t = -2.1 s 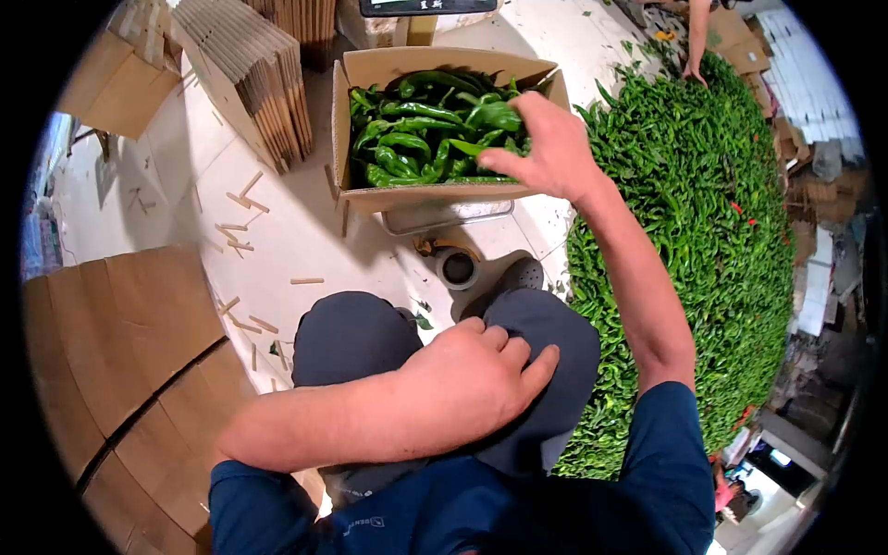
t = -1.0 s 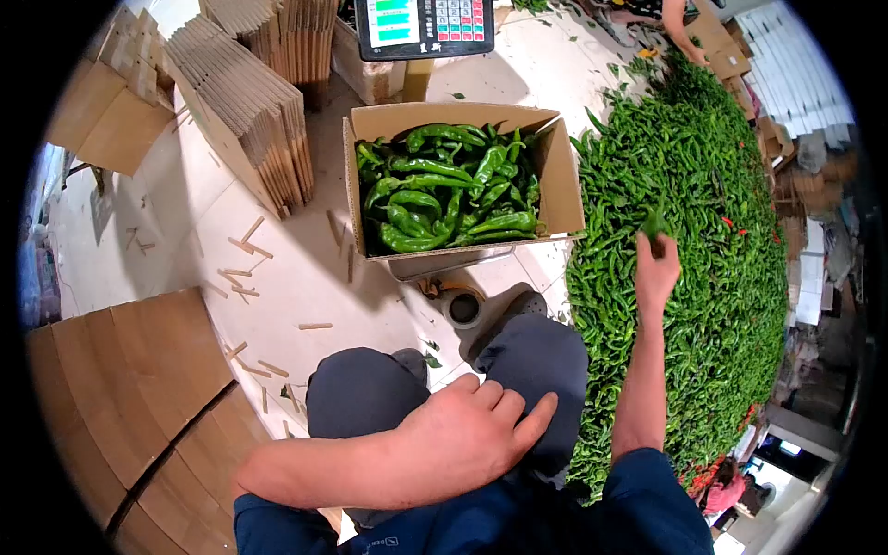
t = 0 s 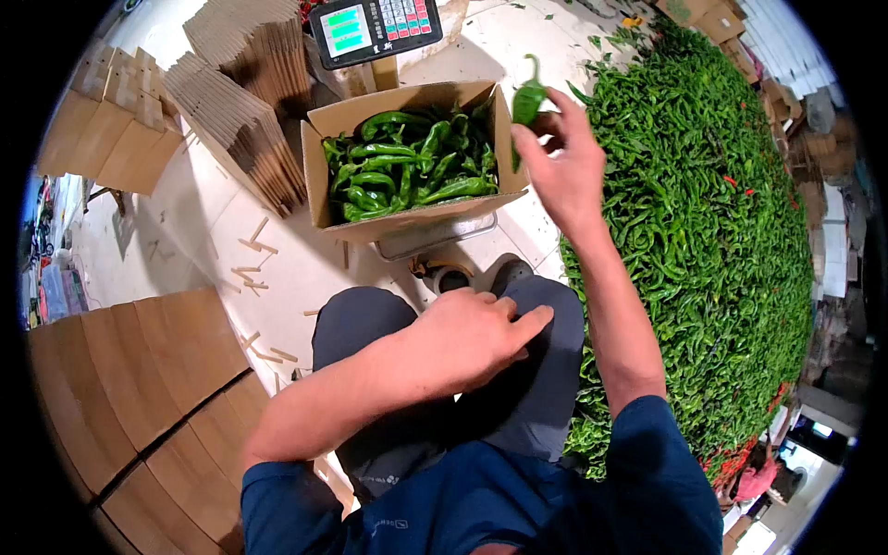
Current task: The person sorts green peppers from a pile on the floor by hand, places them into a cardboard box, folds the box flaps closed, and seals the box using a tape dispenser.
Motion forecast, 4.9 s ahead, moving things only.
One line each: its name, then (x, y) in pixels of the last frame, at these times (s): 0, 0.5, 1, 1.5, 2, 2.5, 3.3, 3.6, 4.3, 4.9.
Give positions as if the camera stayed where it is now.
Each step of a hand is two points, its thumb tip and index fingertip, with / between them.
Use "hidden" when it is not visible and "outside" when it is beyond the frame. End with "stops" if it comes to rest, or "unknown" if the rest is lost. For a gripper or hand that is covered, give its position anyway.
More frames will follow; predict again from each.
large green pepper: (526, 107) (559, 103) hidden hidden hidden hidden hidden hidden hidden hidden
left hand: (515, 357)/(541, 313) (518, 341)/(529, 298) (448, 266)/(434, 230) (320, 162)/(301, 167) (321, 161)/(310, 169) (321, 163)/(311, 163) (321, 166)/(310, 167) (323, 154)/(303, 130) (429, 199)/(423, 124) (432, 203)/(429, 129)
right hand: (518, 134)/(544, 97) (554, 127)/(580, 85) (657, 198)/(671, 180) (473, 118)/(487, 115) (453, 69)/(460, 68) (447, 135)/(447, 110) (510, 128)/(512, 89) (499, 127)/(501, 97) (458, 144)/(458, 120) (455, 156)/(461, 139)

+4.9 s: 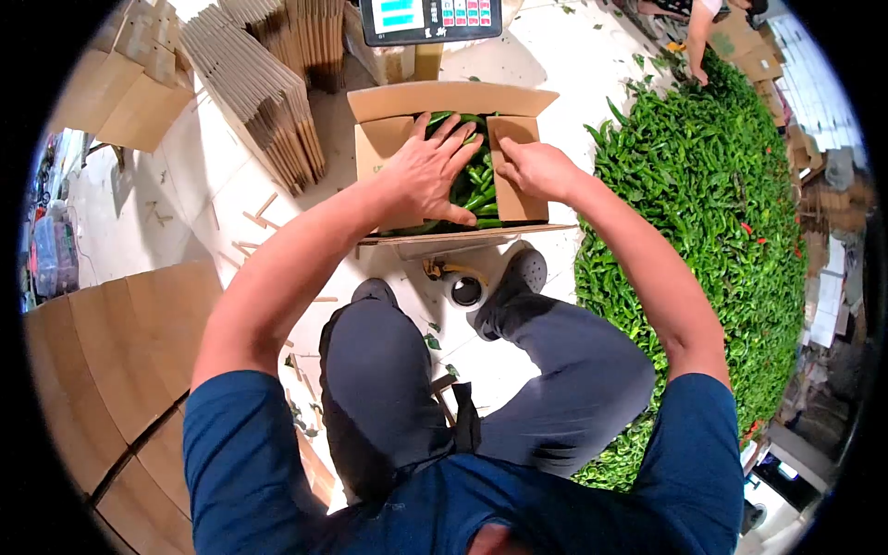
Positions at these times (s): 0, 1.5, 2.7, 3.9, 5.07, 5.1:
cardboard box of green peppers: (455, 164) (447, 182) (443, 157) (449, 162) (439, 170) (440, 172)
left hand: (472, 219)/(481, 138) (461, 222)/(471, 155) (445, 180)/(462, 163) (475, 167)/(469, 118) (484, 127)/(457, 114) (486, 129)/(459, 117)
right hand: (502, 171)/(510, 153) (489, 240)/(493, 188) (471, 160)/(482, 135) (487, 141)/(504, 115) (507, 121)/(524, 114) (507, 122)/(525, 116)

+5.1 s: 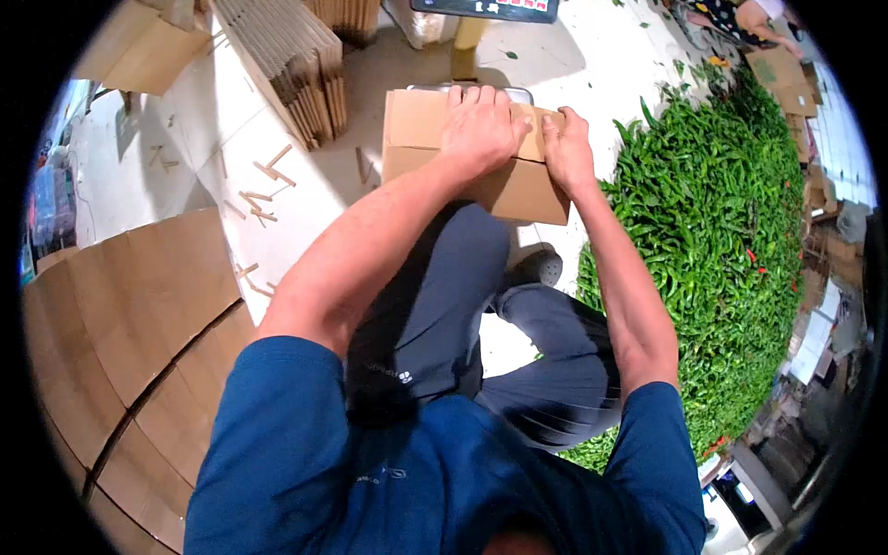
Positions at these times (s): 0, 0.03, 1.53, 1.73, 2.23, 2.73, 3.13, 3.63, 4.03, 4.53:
yellow tape dispenser: hidden hidden (624, 225) (578, 143) (535, 148) (531, 147) (513, 142) (524, 139) (530, 140) (503, 130)
left hand: (525, 117)/(498, 98) (527, 120)/(500, 100) (526, 130)/(518, 112) (520, 128)/(518, 111) (497, 114)/(495, 80) (425, 127)/(401, 73) (416, 125)/(404, 87) (400, 117)/(392, 90) (472, 100)/(490, 122) (480, 113)/(486, 111)
right hand: (548, 115)/(564, 108) (548, 115)/(564, 111) (635, 250)/(641, 226) (577, 185)/(600, 153) (530, 180)/(552, 138) (537, 175)/(555, 133) (531, 174)/(549, 136) (541, 172)/(557, 134) stops

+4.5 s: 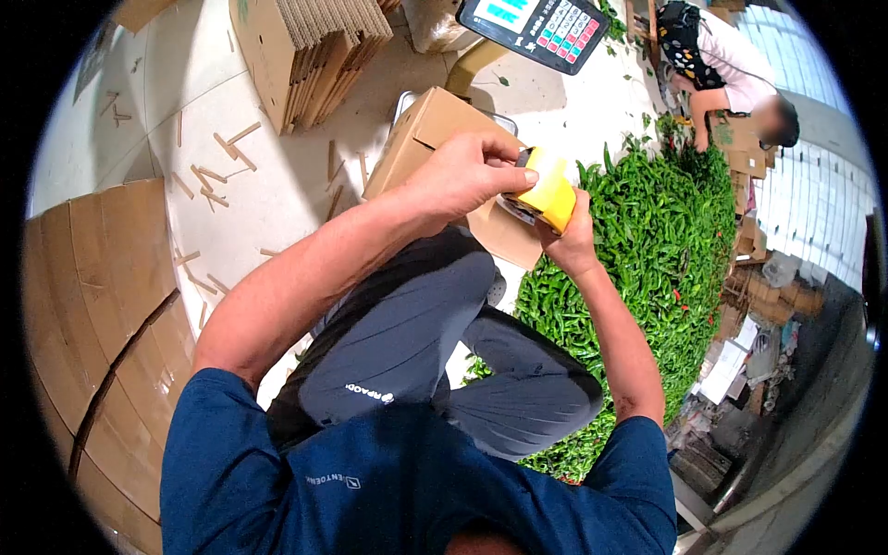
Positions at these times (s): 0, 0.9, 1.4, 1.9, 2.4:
yellow tape dispenser: (541, 190) (543, 191) (512, 178) (476, 164) (471, 161)
left hand: (536, 174)/(524, 164) (520, 155)/(505, 161) (355, 99)/(357, 114) (349, 122)/(354, 127) (381, 140)/(371, 135)
right hand: (534, 216)/(558, 186) (536, 215)/(559, 189) (525, 211)/(549, 179) (514, 190)/(526, 162) (510, 186)/(520, 162)

